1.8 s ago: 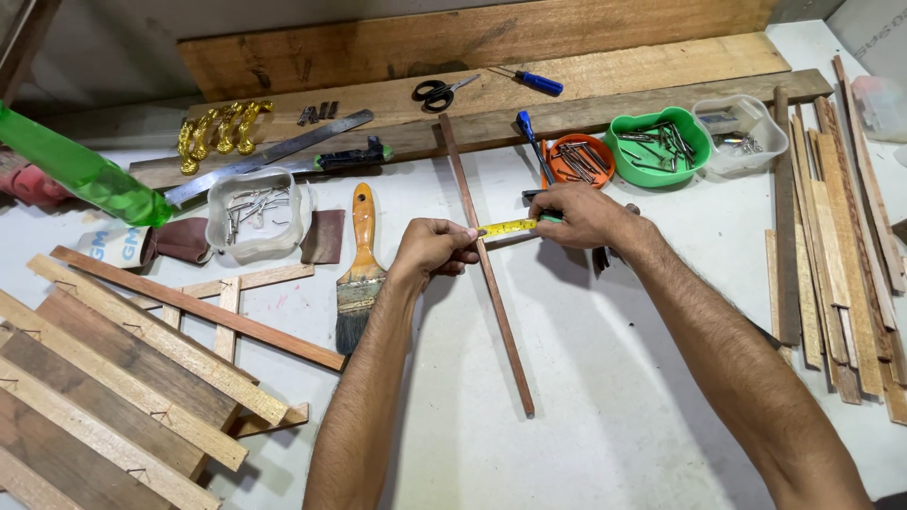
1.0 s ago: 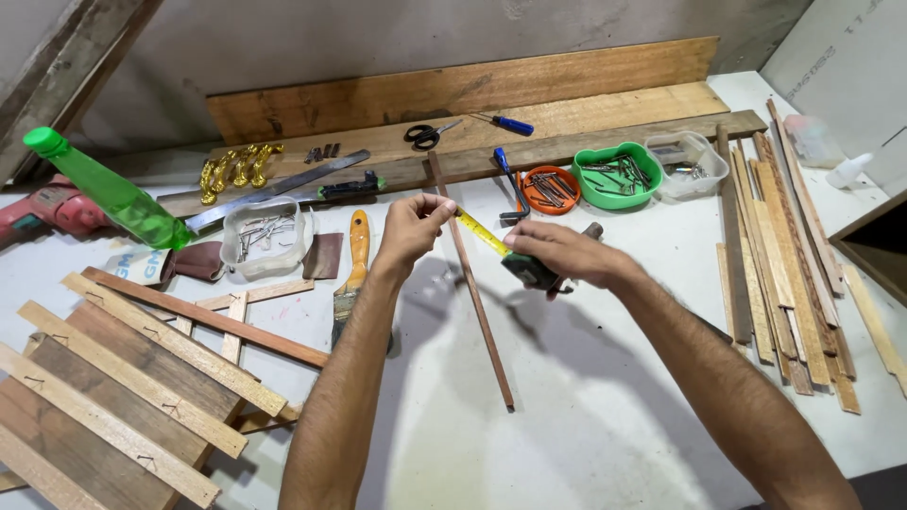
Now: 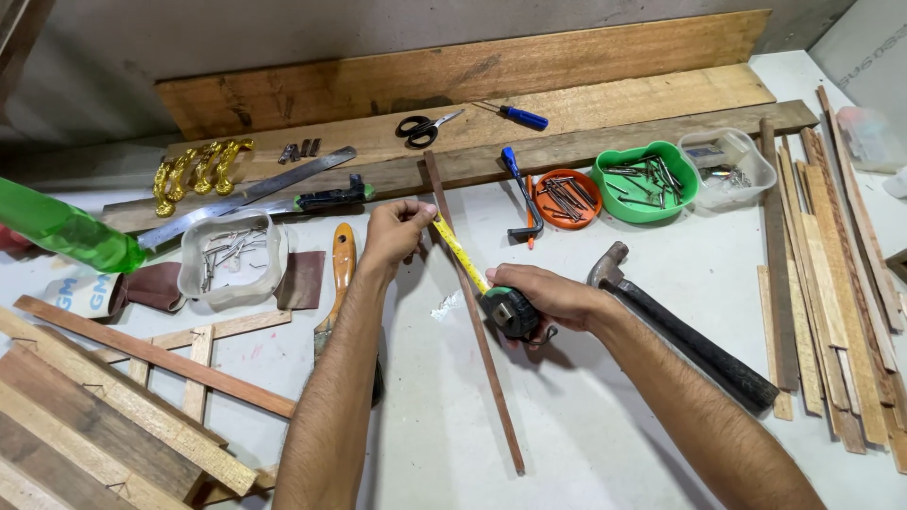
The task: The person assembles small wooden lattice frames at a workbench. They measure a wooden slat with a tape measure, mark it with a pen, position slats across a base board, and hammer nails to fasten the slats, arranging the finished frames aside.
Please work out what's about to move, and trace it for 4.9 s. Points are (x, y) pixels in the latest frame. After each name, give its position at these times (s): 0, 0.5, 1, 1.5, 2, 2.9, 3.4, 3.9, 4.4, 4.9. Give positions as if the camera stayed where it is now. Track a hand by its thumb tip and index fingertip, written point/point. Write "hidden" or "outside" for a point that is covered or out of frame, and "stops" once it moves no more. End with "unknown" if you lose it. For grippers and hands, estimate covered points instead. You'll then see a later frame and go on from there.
green and black tape measure: (509, 312) (553, 289) (672, 258) (673, 253) (682, 268) stops
small sandpaper piece: (300, 279) (300, 279) (300, 279) (300, 279) (300, 279) (284, 301) (308, 242) (472, 281) (484, 330) (461, 259)
left hand: (434, 210)/(433, 217) (528, 237)/(522, 237) (655, 258)/(648, 239) (659, 252)/(655, 236) (516, 261)/(509, 246) (211, 324)/(192, 317) (264, 274)/(261, 256) (448, 297)/(447, 283) (466, 360)/(484, 331) (445, 278)/(454, 253)
right hand: (488, 273)/(492, 300) (540, 273)/(546, 268) (655, 277)/(686, 245) (662, 259)/(694, 228) (549, 265)/(565, 242) (269, 328)/(286, 331) (348, 258)/(351, 265) (491, 300)/(479, 277) (520, 353)/(491, 331) (499, 267)/(468, 254)

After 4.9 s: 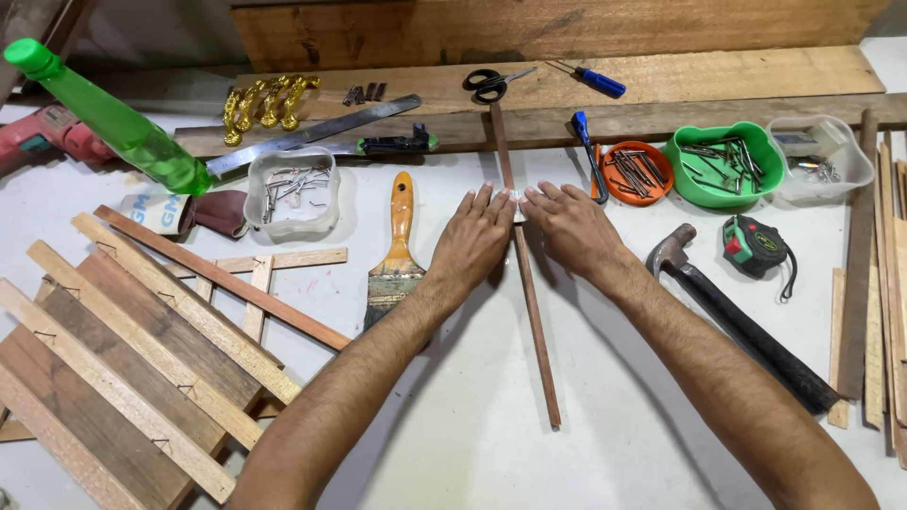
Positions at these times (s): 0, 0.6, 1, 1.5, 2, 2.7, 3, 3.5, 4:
small sandpaper piece: (513, 205) (523, 273) (523, 254) (510, 193) (530, 276) (518, 199) (508, 172) (523, 246) (432, 232)
left hand: (494, 222)/(507, 197) (501, 294)/(515, 265) (501, 274)/(514, 248) (488, 209)/(501, 186) (509, 298)/(523, 268) (495, 218)/(506, 192) (488, 192)/(498, 164) (506, 261)/(513, 232) (411, 253)/(410, 238)
right hand: (554, 217)/(522, 200) (567, 286)/(533, 266) (563, 269)/(534, 249) (556, 210)/(522, 190) (573, 294)/(542, 271) (563, 220)/(523, 194) (553, 188)/(515, 168) (566, 256)/(533, 235) (463, 243)/(452, 213)

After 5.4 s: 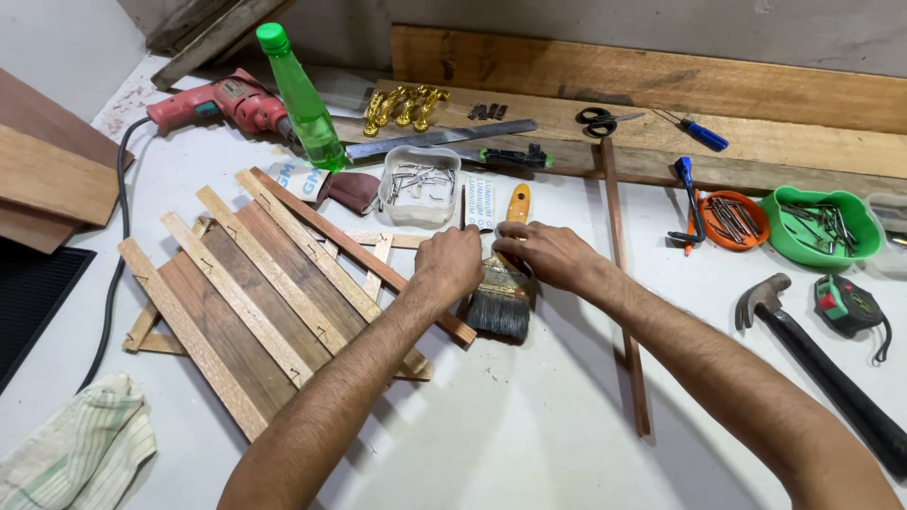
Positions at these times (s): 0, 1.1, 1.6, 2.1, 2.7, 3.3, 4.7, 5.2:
paintbrush with orange handle: (506, 269) (425, 164) (434, 157) stops
reddish-brown wooden slat: (363, 256) (363, 256) (363, 256) (364, 255) (393, 164) (760, 172) outside outside
left hand: (466, 264)/(465, 244) (378, 185)/(377, 155) (357, 206)/(353, 180) (329, 239)/(326, 214) (373, 162)/(384, 155) (733, 158)/(725, 161) outside outside
right hand: (530, 252)/(499, 244) (441, 174)/(441, 158) (402, 243)/(411, 225) (402, 286)/(419, 276) (476, 239)/(476, 239) (782, 244)/(770, 206) outside outside

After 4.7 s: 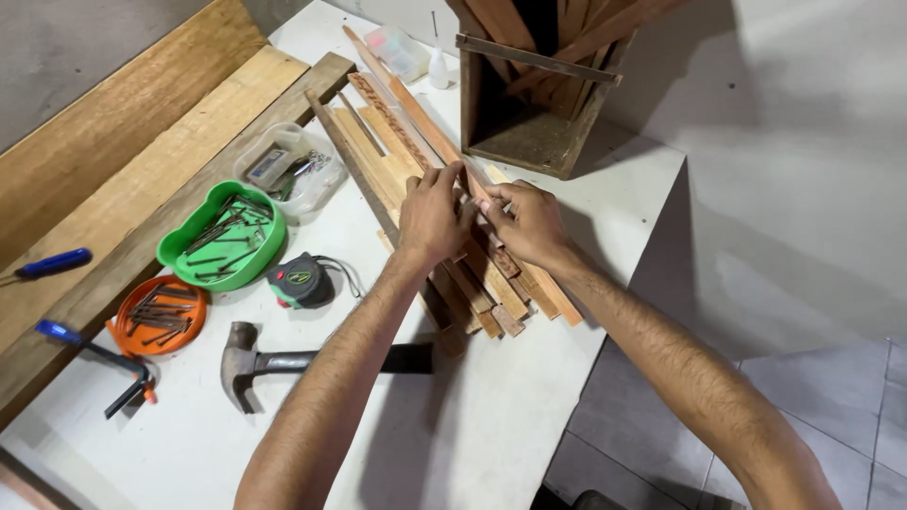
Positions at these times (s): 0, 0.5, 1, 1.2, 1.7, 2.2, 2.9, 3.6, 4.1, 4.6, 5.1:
thin dark reddish wooden slat: (25, 484) (25, 484) (25, 484) (25, 484) (25, 484) (25, 484) (123, 462) (334, 275) (470, 201) (478, 213) (449, 232)
reddish-brown wooden slat: (482, 195) (498, 196) (500, 217) stops
left hand: (477, 201)/(457, 158) (485, 209)/(470, 170) (390, 246)/(372, 190) (284, 295)/(253, 250) outside outside (82, 450)/(93, 431) (306, 243)/(308, 235) (454, 208)/(434, 161) (463, 222)/(447, 184) (401, 258)/(386, 201)
right hand: (484, 205)/(484, 191) (501, 210)/(508, 187) (419, 224)/(424, 183) (306, 288)/(304, 236) (36, 479)/(58, 431) outside (122, 498)/(135, 485) (316, 310)/(315, 265) (468, 222)/(469, 184) (468, 220)/(477, 190) (423, 236)/(427, 196)

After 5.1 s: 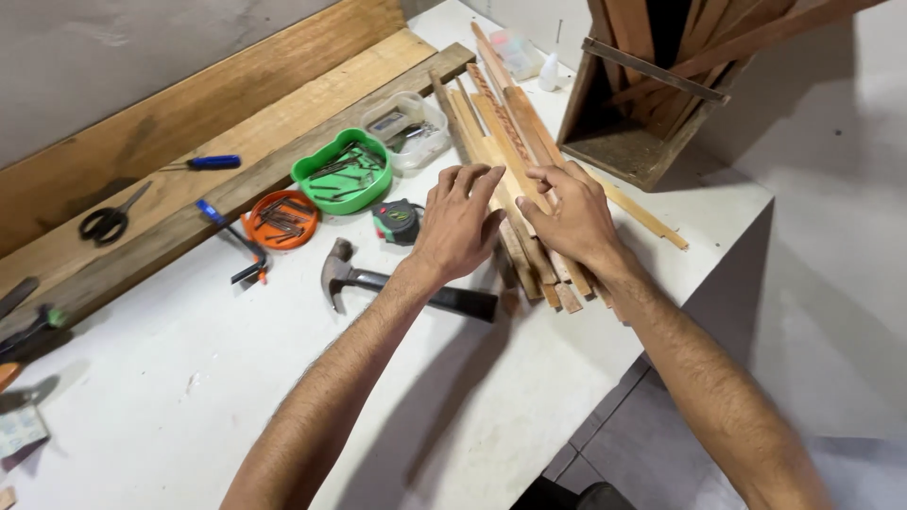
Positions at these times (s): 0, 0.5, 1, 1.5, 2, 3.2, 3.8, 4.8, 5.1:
wooden board with four slats: outside outside outside outside outside outside (226, 371) (277, 362) (270, 364)
left hand: (496, 218)/(497, 166) (291, 281)/(256, 235) outside outside outside outside (95, 397)/(13, 404) (175, 355)/(126, 357) (170, 355)/(118, 356)
right hand: (519, 203)/(529, 171) (304, 260)/(300, 214) outside outside outside outside (245, 365)/(256, 322) (289, 341)/(312, 321) (280, 337)/(305, 321)

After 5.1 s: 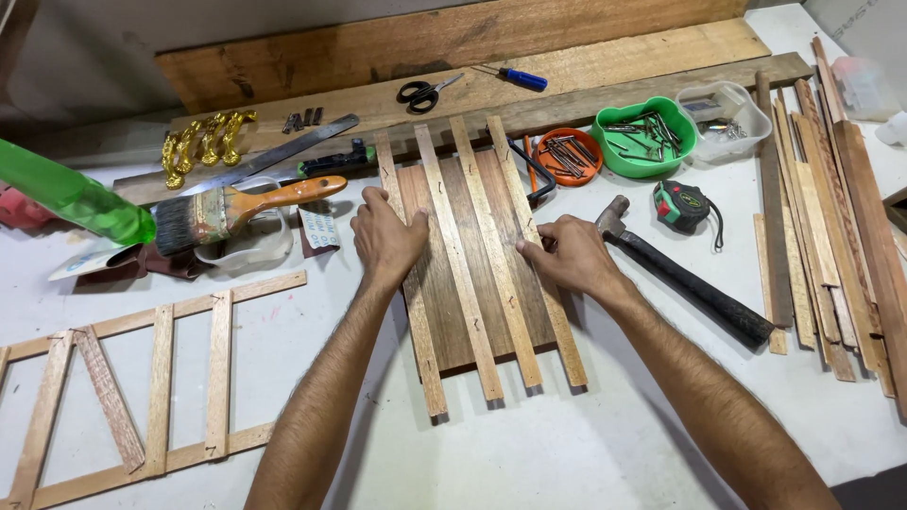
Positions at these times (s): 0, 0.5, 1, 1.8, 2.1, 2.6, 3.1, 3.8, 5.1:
small pry bar with blue handle: (531, 162) (531, 157) (528, 157) (536, 156) (558, 148) (536, 157) (338, 250) (342, 232) (342, 232)
left hand: (422, 215)/(382, 195) (490, 163)/(465, 140) (519, 160)/(503, 166) (501, 173)/(489, 161) (524, 165)/(505, 165) (524, 157)/(491, 141) (299, 242)/(290, 223) (373, 219)/(375, 205) (518, 269)/(494, 192)
right hand: (521, 244)/(537, 242) (543, 157)/(548, 151) (534, 168)/(545, 168) (542, 166)/(551, 159) (557, 160)/(574, 157) (553, 173)/(560, 164) (360, 260)/(372, 258) (411, 214)/(432, 213) (500, 206)/(511, 204)

